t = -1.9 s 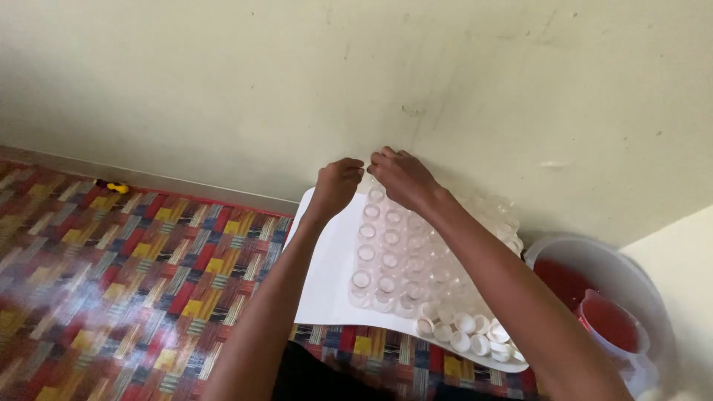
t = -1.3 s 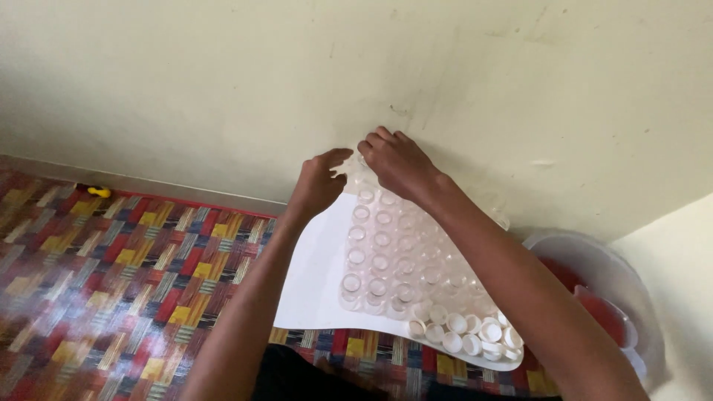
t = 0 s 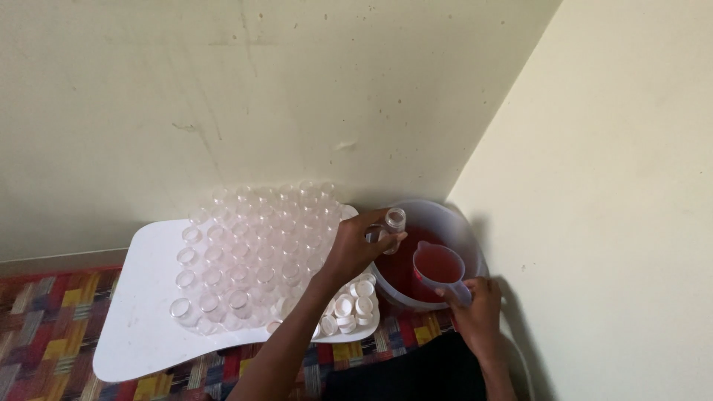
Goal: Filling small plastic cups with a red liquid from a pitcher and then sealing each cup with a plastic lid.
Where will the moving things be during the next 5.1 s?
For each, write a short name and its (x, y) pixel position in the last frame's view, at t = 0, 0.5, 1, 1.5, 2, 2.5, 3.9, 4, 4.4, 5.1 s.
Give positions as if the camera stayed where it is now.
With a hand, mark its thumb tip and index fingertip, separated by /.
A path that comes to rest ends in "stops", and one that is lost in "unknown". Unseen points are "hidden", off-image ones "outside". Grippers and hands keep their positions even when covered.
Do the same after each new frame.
translucent plastic pitcher: (437, 272) (439, 272) (448, 270) (452, 255) (447, 254) (443, 257) stops
small clear plastic bottle: (393, 228) (395, 234) (394, 236) (393, 237) (393, 242) stops
left hand: (402, 237)/(398, 215) (403, 240)/(399, 227) (403, 244)/(396, 220) (400, 248)/(400, 228) (398, 251)/(396, 234) stops
right hand: (438, 291)/(461, 287) (450, 285)/(455, 291) (463, 284)/(468, 281) (476, 265)/(478, 271) (480, 258)/(481, 262) (473, 259)/(477, 266) (470, 258)/(472, 265) stops

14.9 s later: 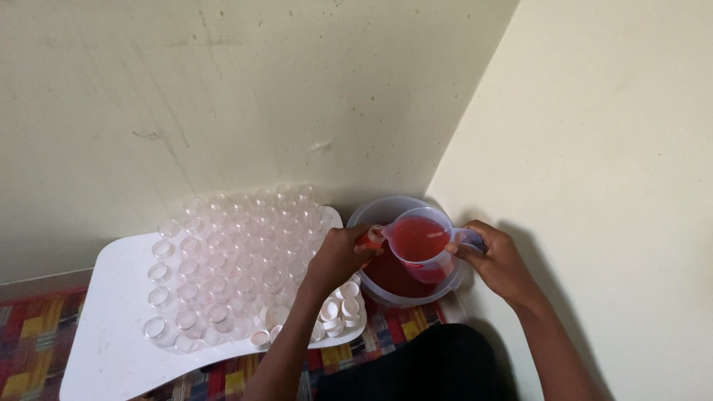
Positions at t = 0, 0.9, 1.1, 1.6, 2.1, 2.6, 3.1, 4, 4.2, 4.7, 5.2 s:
translucent plastic pitcher: (422, 244) (422, 244) (422, 244) (423, 244) (423, 244) (422, 244) (422, 256) (413, 267) (412, 268) (410, 268) (406, 265)
left hand: (374, 254)/(377, 233) (375, 255)/(378, 232) (376, 255)/(378, 233) (378, 253)/(379, 233) (375, 252)/(377, 231) (377, 252)/(379, 231) (381, 250)/(376, 241) (381, 248)/(377, 231) (380, 248)/(376, 231) (382, 245)/(377, 227) (384, 239)/(379, 222)
right hand: (447, 246)/(453, 249) (446, 247)/(453, 250) (445, 246)/(453, 249) (446, 245)/(453, 247) (446, 245)/(453, 249) (444, 246)/(452, 248) (441, 264)/(445, 271) (407, 297)/(415, 302) (406, 299)/(416, 305) (405, 294)/(421, 306) (403, 292)/(418, 305)

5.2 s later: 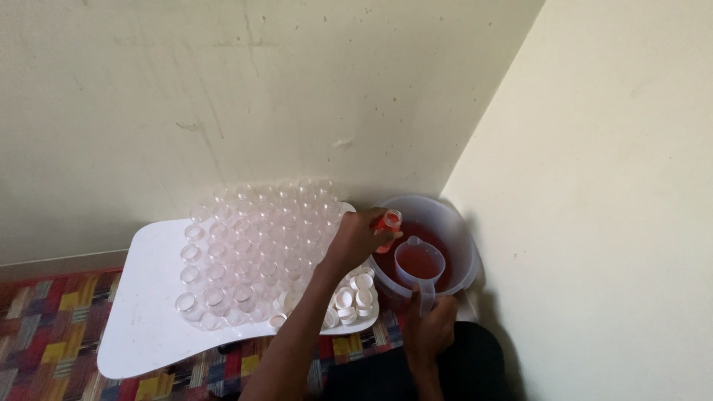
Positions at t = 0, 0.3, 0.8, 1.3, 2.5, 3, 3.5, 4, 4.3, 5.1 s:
small clear plastic bottle: (389, 228) (391, 227) (380, 232) (202, 243) (167, 187) (181, 194) (193, 199) (196, 201) (197, 200) (204, 208)
small clear plastic bottle: (195, 234) (195, 234) (195, 234) (195, 234) (195, 234) (195, 234) (195, 234) (195, 234) (198, 215) (167, 185)
left hand: (400, 235)/(396, 219) (403, 235)/(398, 220) (389, 241)/(386, 212) (201, 255)/(196, 218) (166, 194)/(161, 170) (160, 198)/(156, 175) (172, 216)/(172, 198) (180, 219)/(180, 198) (182, 219)/(182, 199) (132, 194)/(124, 169)
right hand: (416, 288)/(430, 302) (417, 287)/(432, 301) (390, 248)/(396, 218) (199, 260)/(198, 225) (162, 188)/(157, 168) (181, 191)/(175, 175) (198, 198)/(190, 186) (200, 199)/(193, 190) (196, 213)/(189, 203) (164, 185)/(157, 171)

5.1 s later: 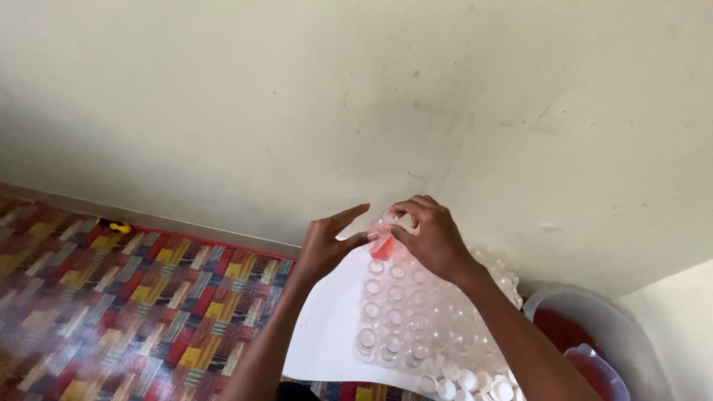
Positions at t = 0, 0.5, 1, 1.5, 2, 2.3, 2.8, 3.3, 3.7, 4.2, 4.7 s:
translucent plastic pitcher: (594, 373) (594, 373) (584, 378) (573, 372) (601, 381) (631, 382) (655, 384) (662, 391) (642, 387) stops
small clear plastic bottle: (384, 225) (502, 298) (649, 358) (688, 356) (669, 347) (651, 362) (628, 364) (611, 362) (618, 366) stops
left hand: (375, 236)/(367, 206) (499, 314)/(488, 266) (626, 358)/(608, 312) (663, 358)/(647, 315) (644, 353)/(629, 313) (628, 371)/(621, 332) (608, 377)/(606, 342) (595, 377)/(593, 351) (602, 380)/(604, 356) (605, 383)/(605, 361) (603, 388)/(599, 364)
right hand: (394, 230)/(391, 215) (531, 299)/(535, 278) outside outside outside outside outside outside outside outside outside

